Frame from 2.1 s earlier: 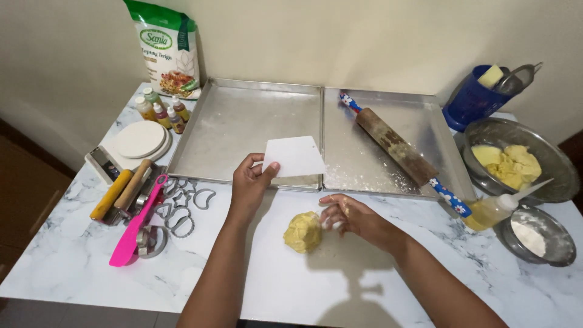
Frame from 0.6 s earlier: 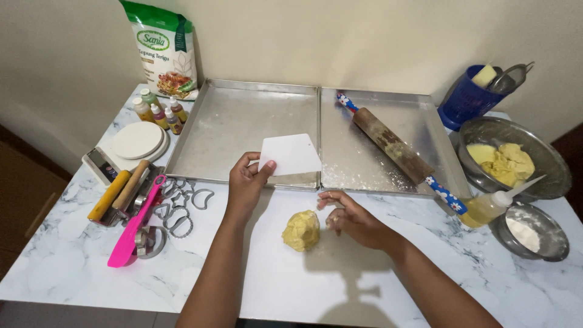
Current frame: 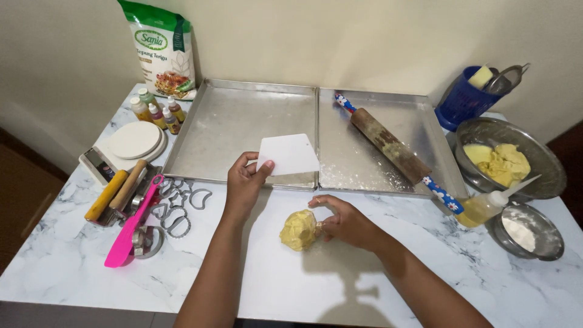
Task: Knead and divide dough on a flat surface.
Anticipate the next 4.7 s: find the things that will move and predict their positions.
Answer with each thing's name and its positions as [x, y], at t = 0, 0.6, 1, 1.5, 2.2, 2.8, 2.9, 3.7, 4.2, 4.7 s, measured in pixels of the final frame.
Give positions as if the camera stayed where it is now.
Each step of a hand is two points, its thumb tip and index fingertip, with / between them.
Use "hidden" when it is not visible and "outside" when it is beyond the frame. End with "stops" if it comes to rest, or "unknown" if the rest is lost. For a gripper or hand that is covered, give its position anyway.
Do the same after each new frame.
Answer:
white plastic dough scraper: [289, 155] [289, 155] [288, 156] [290, 155] [294, 159] [333, 189] [331, 179] [331, 179] [332, 186] [329, 186]
left hand: [271, 162]/[268, 159] [272, 163]/[269, 159] [270, 163]/[267, 160] [272, 162]/[269, 158] [275, 165]/[271, 162] [312, 194]/[305, 189] [312, 189]/[306, 186] stops
right hand: [320, 228]/[312, 204] [317, 233]/[311, 211] [324, 218]/[318, 206] [333, 199]/[314, 205] [374, 171]/[340, 182] [356, 180]/[314, 187] [353, 187]/[316, 189] [336, 205]/[354, 164] [338, 213]/[349, 165] [348, 215]/[349, 167]

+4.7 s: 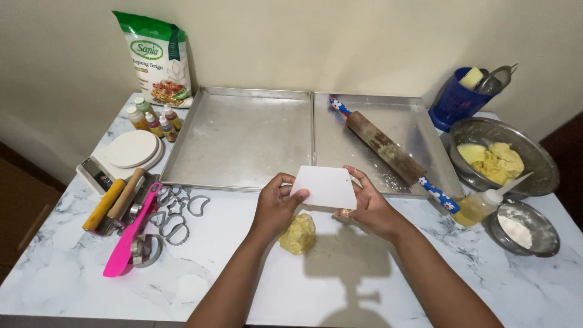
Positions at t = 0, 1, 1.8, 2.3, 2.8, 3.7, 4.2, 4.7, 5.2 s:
right hand: [344, 216]/[345, 168] [348, 211]/[344, 168] [349, 213]/[344, 169] [353, 209]/[344, 170] [351, 205]/[343, 174] [351, 198]/[336, 176] [356, 189]/[335, 176] [345, 201]/[331, 180] [347, 196]/[332, 178]

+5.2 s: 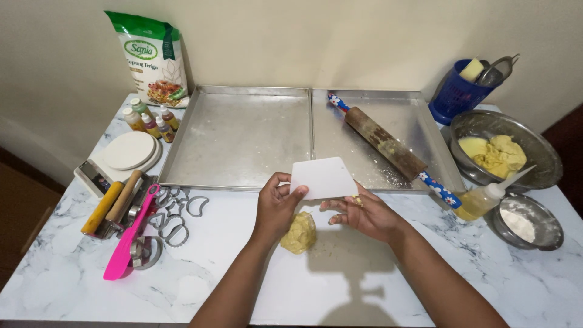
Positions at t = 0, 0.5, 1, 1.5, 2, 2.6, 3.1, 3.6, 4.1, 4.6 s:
white plastic dough scraper: [322, 179] [323, 180] [324, 181] [323, 181] [314, 172] [303, 167] [300, 163] [298, 162] stops
left hand: [305, 187]/[298, 183] [306, 188]/[301, 183] [307, 188]/[301, 182] [305, 187]/[299, 183] [297, 182]/[290, 177] [288, 178]/[280, 174] [285, 174]/[277, 170] [283, 174]/[275, 170] stops
right hand: [346, 194]/[331, 176] [352, 184]/[329, 182] [351, 184]/[321, 190] [358, 180]/[322, 187] [349, 187]/[351, 168] [338, 195]/[342, 179] [305, 231]/[301, 213] [316, 224]/[314, 193] [338, 198]/[325, 185] [314, 225]/[306, 203]

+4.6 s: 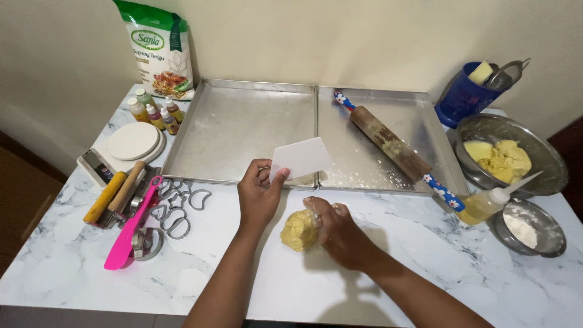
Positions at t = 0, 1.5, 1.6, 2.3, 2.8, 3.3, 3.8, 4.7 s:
white plastic dough scraper: [301, 159] [282, 158] [281, 158] [258, 144] [261, 154] [266, 157] [269, 160] [277, 164]
yellow dough ball: [300, 231] [336, 241] [337, 239] [311, 226] [316, 222] [318, 241] [329, 222] [329, 219]
left hand: [285, 171]/[278, 167] [268, 162]/[260, 156] [267, 162]/[261, 155] [240, 150]/[233, 143] [247, 158]/[238, 152] [253, 161]/[245, 155] [256, 163]/[249, 157] [264, 166]/[257, 160]
right hand: [318, 225]/[310, 202] [343, 256]/[321, 223] [347, 252]/[324, 217] [316, 232]/[305, 226] [321, 235]/[303, 202] [331, 263]/[313, 236] [331, 238]/[329, 212] [357, 206]/[359, 211]

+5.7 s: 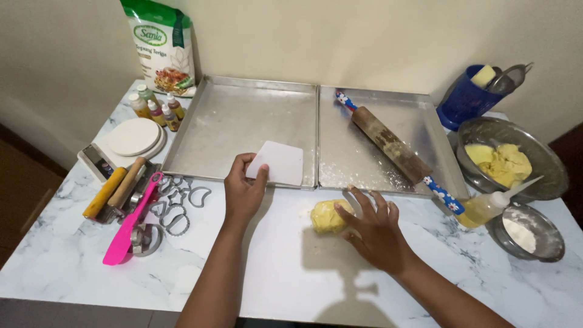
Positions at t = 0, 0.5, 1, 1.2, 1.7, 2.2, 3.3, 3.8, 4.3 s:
white plastic dough scraper: [278, 164] [304, 182] [306, 182] [312, 193] [335, 200] hidden hidden hidden hidden
yellow dough ball: [331, 217] [329, 217] [330, 217] [331, 219] [341, 230] stops
left hand: [265, 166]/[258, 158] [293, 193]/[287, 159] [293, 183]/[289, 175] [303, 194]/[295, 179] [315, 220]/[328, 179] [331, 214]/[332, 195] [329, 213]/[334, 201] [334, 213]/[342, 198] [336, 210]/[334, 210]
right hand: [343, 236]/[336, 210] [343, 223]/[343, 196] [328, 236]/[347, 210] [325, 235]/[346, 210] [346, 222]/[347, 208] [353, 215]/[354, 206] [360, 210]/[360, 203] stops

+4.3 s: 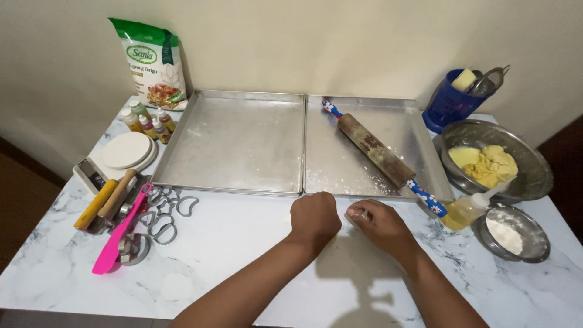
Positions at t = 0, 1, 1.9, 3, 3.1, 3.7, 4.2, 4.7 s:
left hand: [326, 214]/[324, 214] [327, 211]/[329, 205] [324, 231]/[321, 212] [327, 220]/[328, 206] [329, 222]/[330, 206] [330, 228]/[330, 213] [324, 229]/[323, 222] [324, 226]/[319, 214]
right hand: [350, 215]/[351, 210] [348, 218]/[349, 212] [328, 247]/[331, 230] [332, 244]/[331, 227] [333, 244]/[332, 227] [334, 238]/[332, 226] [330, 241]/[332, 230] [332, 242]/[329, 224]

